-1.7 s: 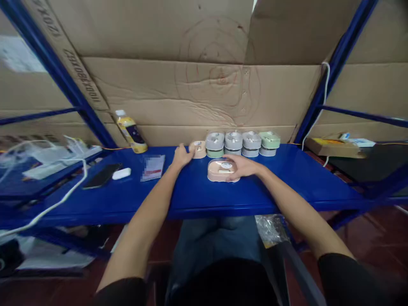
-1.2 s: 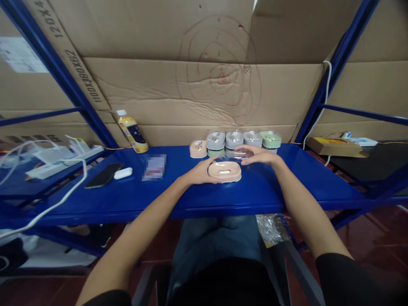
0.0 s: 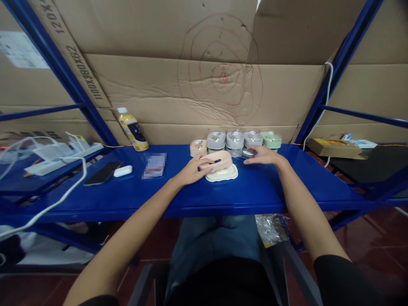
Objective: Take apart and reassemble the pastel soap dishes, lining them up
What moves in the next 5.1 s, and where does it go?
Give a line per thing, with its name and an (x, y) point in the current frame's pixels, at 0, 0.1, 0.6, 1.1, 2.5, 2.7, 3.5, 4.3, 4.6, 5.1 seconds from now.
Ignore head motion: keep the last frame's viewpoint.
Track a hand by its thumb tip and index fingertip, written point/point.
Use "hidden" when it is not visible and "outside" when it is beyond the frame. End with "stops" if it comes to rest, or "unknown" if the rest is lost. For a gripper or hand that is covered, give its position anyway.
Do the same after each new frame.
pink soap dish body: (217, 161) (220, 165) (225, 168) (225, 170) (197, 139) (187, 139) (188, 139) (184, 141) stops
clear soap dish lid: (246, 151) (246, 150) (225, 162) (225, 165) (197, 135) (187, 135) hidden hidden hidden hidden
green soap dish body: (272, 140) (272, 140) (272, 140) (272, 140) (269, 140) (259, 140) (272, 122) (225, 171) (223, 172) (215, 158)
clear soap dish lid: hidden hidden hidden hidden hidden hidden (274, 118) (225, 165) (226, 161) (245, 149)
cream soap dish base: hidden hidden hidden hidden hidden hidden hidden (227, 183) (226, 182) (219, 173)
gray soap dish body: (269, 152) (269, 152) (269, 152) (269, 152) (267, 152) (257, 153) (257, 148) stops
gray soap dish body: (253, 139) (253, 139) (253, 139) (253, 139) (251, 140) (241, 140) stops
gray soap dish body: (251, 152) (251, 152) (251, 152) (251, 152) (249, 153) (240, 153) stops
gray soap dish body: (235, 140) (235, 140) (235, 140) (235, 140) (233, 140) (222, 140) stops
pink soap dish: (198, 148) (198, 148) (198, 148) (198, 148) (199, 152) (189, 153) (187, 153) stops
gray soap dish: (216, 140) (216, 140) (216, 140) (216, 140) (214, 140) (204, 140) stops
green soap dish: (216, 152) (216, 152) (216, 152) (216, 152) (214, 153) (205, 153) stops
gray soap dish: (234, 153) (234, 153) (234, 153) (234, 153) (232, 153) (222, 153) stops
left hand: (212, 168)/(214, 163) (217, 172)/(219, 166) (224, 179)/(217, 151) (224, 181)/(220, 157) (198, 142)/(188, 135) (189, 145)/(178, 135) (200, 141)/(196, 134) (225, 187)/(224, 156) (222, 185)/(220, 153) (211, 164)/(212, 161)

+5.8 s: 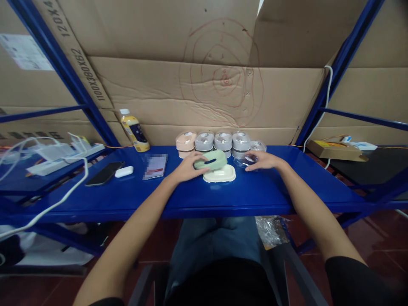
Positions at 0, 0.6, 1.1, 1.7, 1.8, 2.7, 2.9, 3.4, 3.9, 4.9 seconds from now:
green soap dish body: (211, 161) (222, 172) (225, 172) (293, 155) (287, 152) (273, 149) stops
clear soap dish lid: (245, 158) (224, 164) (226, 168) (294, 151) hidden hidden hidden hidden hidden hidden
cream soap dish base: (220, 174) (225, 182) (228, 183) hidden hidden hidden hidden hidden hidden hidden
gray soap dish body: (258, 147) (258, 147) (258, 147) (258, 147) (258, 147) (258, 157) (262, 166) (222, 174) (214, 161) (223, 169)
clear soap dish lid: hidden hidden hidden hidden hidden (259, 154) (262, 162) (230, 161) (240, 156) (242, 155)
left hand: (210, 170)/(208, 162) (222, 183)/(218, 156) (222, 184)/(219, 156) (222, 182)/(220, 173) (222, 182)/(220, 173) (221, 182)/(220, 174) (222, 182)/(221, 172) (221, 184)/(223, 164) (211, 165)/(212, 163) (223, 180)/(220, 170)
right hand: (246, 171)/(242, 158) (225, 179)/(219, 158) (225, 182)/(221, 162) (292, 152)/(300, 150) (291, 146)/(296, 147) (253, 163)/(259, 155) (253, 168)/(264, 156) (230, 173)/(227, 152) (239, 165)/(238, 152) (239, 170)/(233, 149)

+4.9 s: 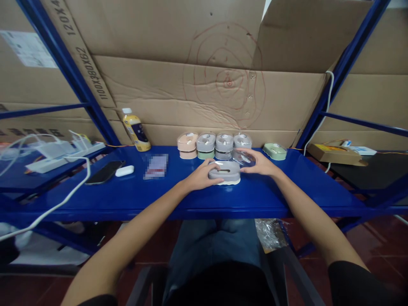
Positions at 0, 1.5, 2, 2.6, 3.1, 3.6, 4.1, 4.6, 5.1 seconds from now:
gray soap dish body: (224, 171) (225, 174) (225, 174) (227, 173) (228, 173) (227, 173) (228, 174) (240, 174) (259, 156)
clear soap dish lid: (243, 157) (226, 170) (226, 170) (228, 169) (229, 169) (228, 169) (229, 169) (241, 169) (259, 153)
left hand: (223, 181)/(221, 172) (225, 188)/(220, 157) (225, 187)/(222, 161) (224, 184)/(222, 163) (224, 185)/(222, 160) (221, 184)/(221, 162) stops
right hand: (240, 172)/(235, 151) (225, 184)/(217, 165) (225, 184)/(218, 164) (229, 183)/(223, 162) (231, 182)/(225, 162) (230, 184)/(227, 160) (234, 184)/(227, 161) (245, 189)/(245, 164) (260, 164)/(266, 154)

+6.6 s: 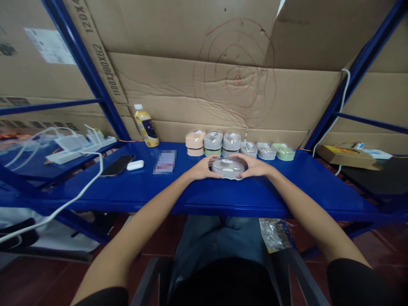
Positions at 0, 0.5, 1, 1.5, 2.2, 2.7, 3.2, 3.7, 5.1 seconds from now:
gray soap dish body: (228, 168) (229, 170) (225, 157) (228, 162) (231, 169) (232, 170) (253, 178) (306, 158) (302, 153)
clear soap dish lid: (228, 164) (233, 157) (247, 147) (248, 149) (231, 164) (232, 165) (254, 174) (306, 155) hidden
cream soap dish base: (229, 178) (233, 175) (233, 175) (233, 175) (237, 180) (238, 181) hidden hidden hidden
gray soap dish body: (249, 150) (249, 150) (249, 150) (249, 150) (249, 150) (249, 150) (249, 150) (249, 150) (250, 167)
left hand: (222, 179)/(222, 158) (226, 182)/(225, 156) (220, 163)/(221, 161) (224, 170)/(224, 165) (228, 181)/(224, 152) (229, 182)/(229, 157) (226, 179)/(223, 159) (226, 177)/(224, 165) (228, 181)/(223, 158)
right hand: (237, 178)/(228, 158) (230, 167)/(230, 151) (242, 152)/(244, 143) (243, 155)/(244, 145) (226, 176)/(224, 158) (226, 179)/(224, 159) (257, 192)/(253, 167) (299, 161)/(316, 155) (238, 174)/(242, 157)

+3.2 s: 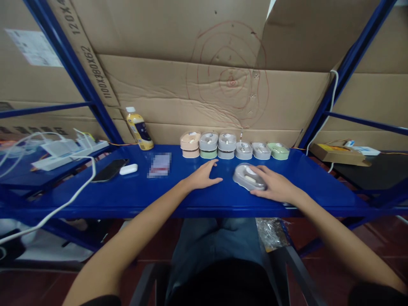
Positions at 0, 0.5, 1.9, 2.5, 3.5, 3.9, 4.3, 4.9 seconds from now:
gray soap dish body: (249, 178) (300, 157) (294, 153) stops
clear soap dish lid: (249, 174) (300, 153) hidden hidden hidden hidden hidden hidden
gray soap dish body: (244, 150) (244, 150) (243, 168) (227, 172) stops
clear soap dish lid: hidden hidden (242, 164) (245, 154) (228, 169) stops
left hand: (222, 180)/(219, 161) (222, 178)/(220, 166) (224, 182)/(219, 159) (223, 179)/(224, 173) (223, 183)/(221, 156) (223, 184)/(221, 158) (222, 183)/(220, 160) (221, 180)/(218, 160)
right hand: (253, 192)/(248, 167) (294, 160)/(310, 154) (234, 175)/(238, 157) (241, 164)/(240, 148) (231, 184)/(220, 163) (229, 186)/(221, 162) (227, 186)/(220, 163) (231, 186)/(225, 160)

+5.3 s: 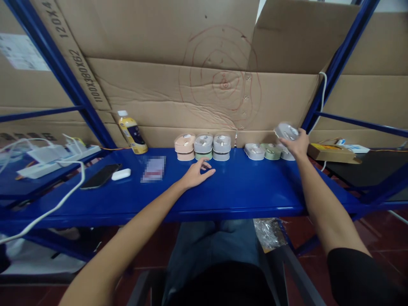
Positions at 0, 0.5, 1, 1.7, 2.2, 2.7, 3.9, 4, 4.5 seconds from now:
green soap dish body: (271, 152) (271, 152) (255, 151) stops
gray soap dish body: (254, 152) (254, 152) (239, 152) stops
gray soap dish body: (287, 154) (287, 154) (271, 155) stops
gray soap dish body: (287, 133) (287, 144) (271, 143) stops
clear soap dish lid: (288, 130) (287, 141) (270, 140) hidden hidden hidden hidden hidden hidden
gray soap dish body: (222, 144) (222, 144) (222, 144) (221, 144) (220, 160) (218, 173) (205, 150) (210, 155) (220, 172)
clear soap dish lid: hidden hidden hidden (221, 140) (220, 156) (218, 168) (244, 145) (243, 145) (222, 167)
cream soap dish base: hidden hidden hidden hidden (221, 168) (223, 184) (221, 175) (221, 175) (223, 182)
left hand: (214, 171)/(211, 161) (215, 172)/(211, 162) (215, 172)/(212, 163) (216, 172)/(212, 163) (210, 164)/(209, 154) (219, 187)/(215, 158) (201, 155)/(203, 157) (207, 161)/(209, 160) (220, 183)/(213, 157)
right hand: (278, 139)/(296, 130) (281, 145)/(299, 139) (265, 148)/(280, 138) (215, 153)/(220, 138) (231, 165)/(223, 150) (219, 185)/(215, 159) (242, 143)/(238, 142) (239, 146)/(238, 141) (224, 181)/(218, 160)

